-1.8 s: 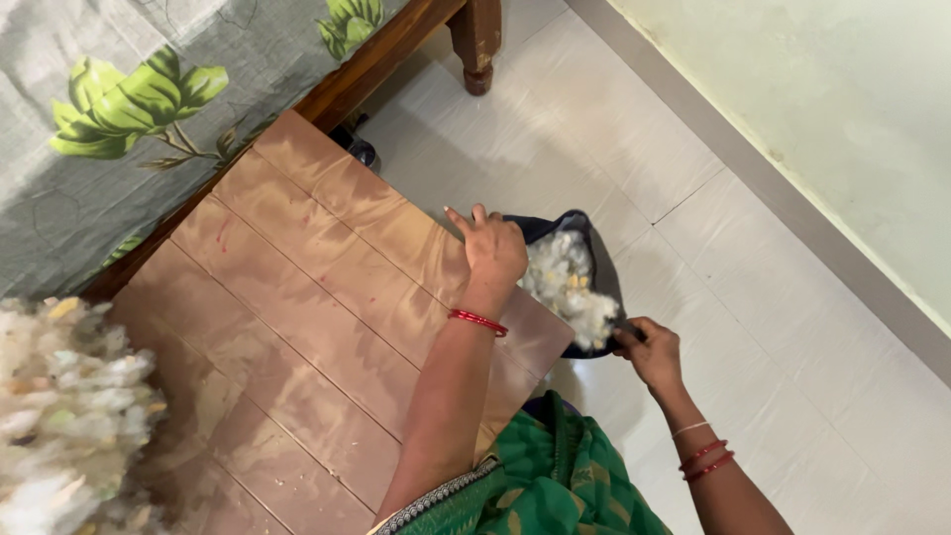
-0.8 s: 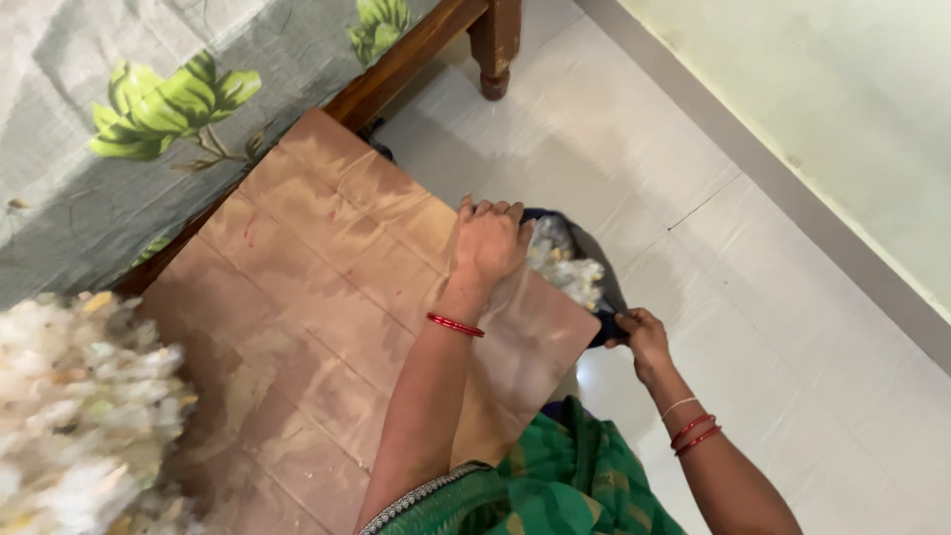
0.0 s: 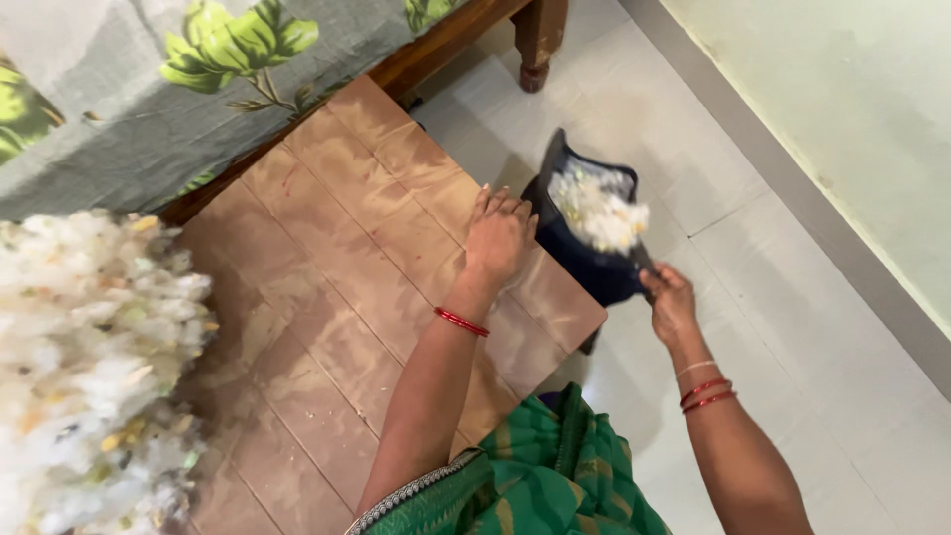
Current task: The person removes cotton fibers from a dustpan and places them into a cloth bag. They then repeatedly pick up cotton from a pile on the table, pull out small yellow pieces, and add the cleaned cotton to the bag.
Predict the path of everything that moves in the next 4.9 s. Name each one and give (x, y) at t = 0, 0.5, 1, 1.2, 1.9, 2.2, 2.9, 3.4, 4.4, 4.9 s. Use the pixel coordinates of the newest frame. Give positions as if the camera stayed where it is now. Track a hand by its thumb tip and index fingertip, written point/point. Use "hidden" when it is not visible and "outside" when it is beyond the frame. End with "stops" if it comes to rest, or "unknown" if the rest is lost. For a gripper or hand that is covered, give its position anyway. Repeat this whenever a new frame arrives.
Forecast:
navy and grey patchwork cloth bag: (591, 220) (623, 205) (442, 115) (402, 208) (306, 227) (305, 260) (324, 244) (324, 256) (336, 249) (332, 260)
left hand: (535, 219)/(526, 206) (555, 241)/(524, 182) (386, 223)/(367, 246) (406, 329)/(390, 331) (446, 367)/(427, 361) (357, 353)/(357, 324) (251, 197)/(229, 184) (326, 270)/(310, 238) (313, 282)/(302, 248) (306, 236)/(305, 231)
right hand: (641, 272)/(642, 265) (684, 142)/(697, 146) (679, 114)/(697, 66) (576, 200)/(563, 180) (449, 168)/(428, 142) (536, 226)/(552, 184) (379, 316)/(379, 289) (393, 329)/(388, 301) (409, 339)/(367, 315) (433, 320)/(385, 302)

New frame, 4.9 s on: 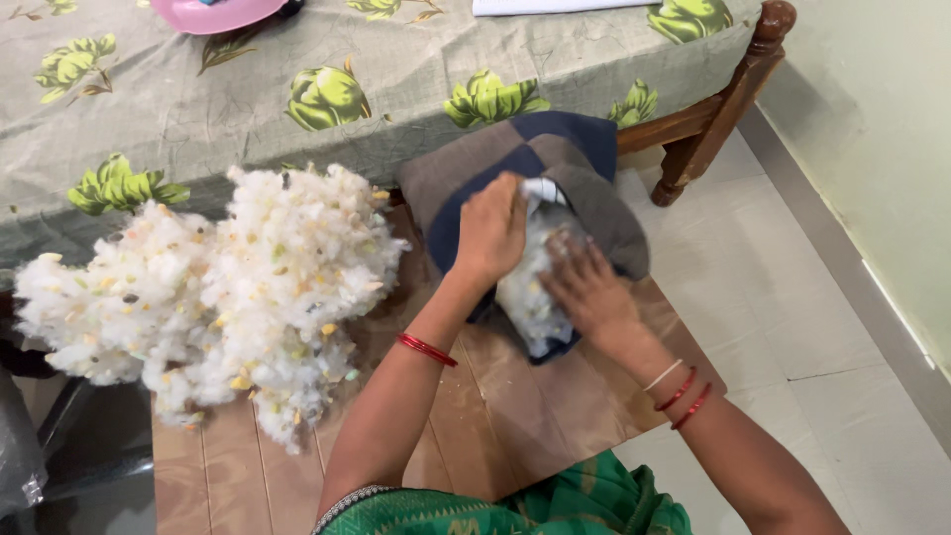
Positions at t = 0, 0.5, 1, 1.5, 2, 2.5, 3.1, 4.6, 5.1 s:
small tuft of white cotton: hidden hidden hidden hidden hidden hidden (371, 290) (495, 375) (493, 375)
left hand: (524, 198)/(521, 198) (523, 199)/(520, 214) (490, 173)/(486, 173) (484, 300)/(489, 208) (495, 295)/(496, 209) (440, 324)/(367, 280) (338, 305)/(336, 257) (504, 366)/(504, 351) (487, 363)/(489, 353)
right hand: (558, 294)/(535, 267) (512, 278)/(513, 276) (531, 281)/(512, 257) (539, 295)/(525, 247) (547, 300)/(527, 269) (439, 336)/(437, 298) (367, 299)/(364, 285) (513, 357)/(505, 346) (525, 364)/(513, 330)

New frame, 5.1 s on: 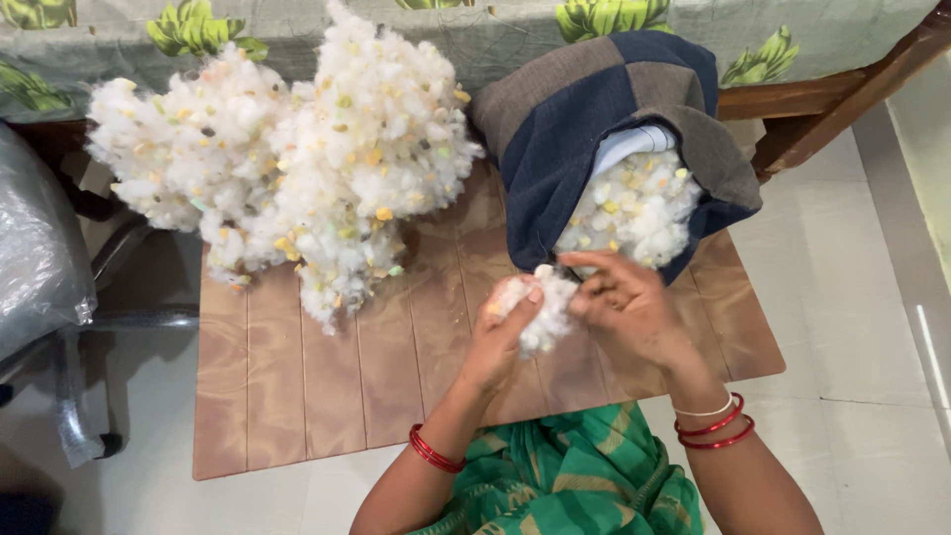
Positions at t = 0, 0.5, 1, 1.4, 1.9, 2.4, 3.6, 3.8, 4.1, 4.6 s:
small tuft of white cotton: (538, 308) (550, 298) (565, 290) (536, 281) (574, 288) (515, 269) (564, 294) (583, 289) (591, 298) (611, 284)
left hand: (534, 295)/(538, 286) (536, 291)/(539, 288) (574, 276)/(566, 255) (544, 267)/(551, 265) (572, 267)/(570, 250) (519, 251)/(521, 255) (554, 271)/(558, 260) (570, 271)/(584, 255) (599, 305)/(606, 289) (569, 285)/(573, 270)
right hand: (575, 303)/(570, 267) (628, 273)/(628, 260) (586, 304)/(576, 276) (649, 263)/(654, 252) (593, 302)/(582, 275) (680, 236)/(682, 219) (640, 277)/(644, 233) (592, 326)/(599, 275) (613, 302)/(607, 290) (693, 274)/(705, 260)

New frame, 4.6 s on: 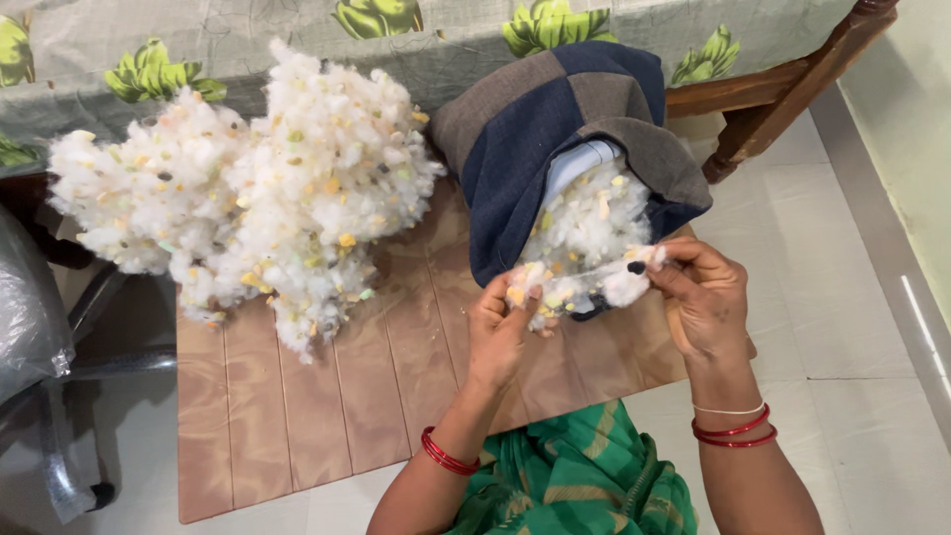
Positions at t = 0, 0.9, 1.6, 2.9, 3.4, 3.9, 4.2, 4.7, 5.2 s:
small tuft of white cotton: (574, 285) (579, 285) (583, 295) (644, 240) hidden hidden hidden hidden hidden
left hand: (534, 290)/(537, 275) (555, 292)/(568, 287) (568, 296)/(568, 296) (551, 280)/(554, 266) (570, 285)/(571, 235) (557, 285)/(559, 240) (566, 292)/(569, 249) (571, 302)/(569, 261) (511, 321)/(507, 288)
right hand: (650, 268)/(659, 253) (651, 269)/(657, 256) (611, 288)/(609, 278) (659, 251)/(668, 226) (568, 287)/(563, 225) (562, 266)/(555, 223) (604, 273)/(585, 254) (651, 252)/(643, 233) (505, 318)/(503, 287)

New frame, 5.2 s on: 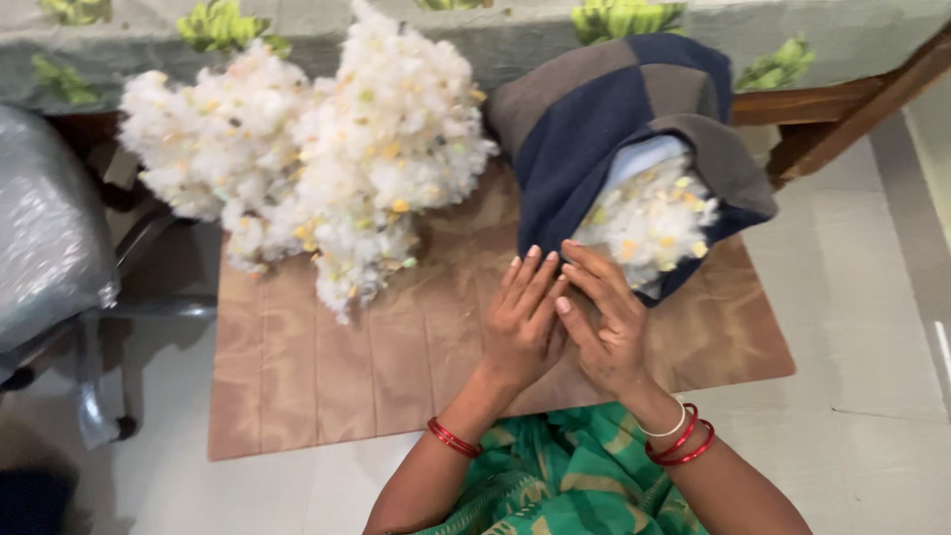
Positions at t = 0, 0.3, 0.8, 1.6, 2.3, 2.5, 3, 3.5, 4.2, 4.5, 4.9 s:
small tuft of white cotton with yellow bits: (339, 294) (339, 294) (328, 256) (342, 301) (463, 298) (496, 299) (555, 306) (568, 305) (587, 306) (603, 313) (558, 296)
left hand: (562, 303)/(563, 269) (426, 296)/(407, 272) (380, 280)/(324, 244) (340, 332)/(334, 317) (443, 293)/(455, 269) (491, 290)/(485, 263) (557, 306)/(558, 274) (562, 295)/(573, 283) (585, 286)/(578, 278) (602, 297)/(596, 295) (550, 273)/(551, 273)
right hand: (562, 297)/(565, 265) (459, 304)/(453, 275) (386, 313)/(381, 294) (374, 245)/(373, 226) (480, 311)/(473, 287) (519, 316)/(510, 298) (569, 303)/(566, 287) (650, 270)/(650, 254) (650, 289)/(651, 260) (621, 302)/(618, 288) (711, 248)/(711, 240)

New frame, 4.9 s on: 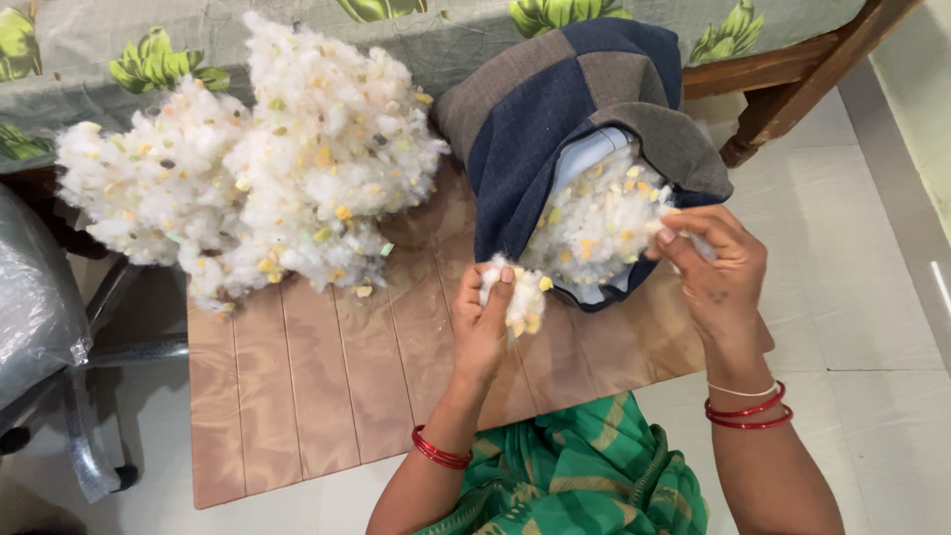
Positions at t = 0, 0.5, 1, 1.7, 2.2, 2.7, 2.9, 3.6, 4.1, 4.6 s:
small tuft of white cotton with yellow bits: (516, 297) (520, 299) (494, 312) (450, 331) (546, 302) (535, 292) (579, 289) (587, 288) (534, 288) (537, 294)
left hand: (506, 275)/(508, 274) (510, 276)/(513, 274) (482, 294)/(486, 289) (434, 314)/(436, 307) (552, 290)/(553, 278) (533, 278)/(536, 277) (587, 289)/(583, 273) (593, 267)/(578, 268) (529, 264)/(529, 269) (505, 273)/(533, 276)
right hand: (660, 230)/(660, 222) (543, 255)/(566, 209) (591, 243)/(591, 223) (511, 350)/(495, 342) (565, 299)/(559, 285) (666, 244)/(674, 233) (632, 259)/(639, 246) (604, 289)/(598, 267) (593, 253)/(625, 191) (615, 234)/(590, 201)

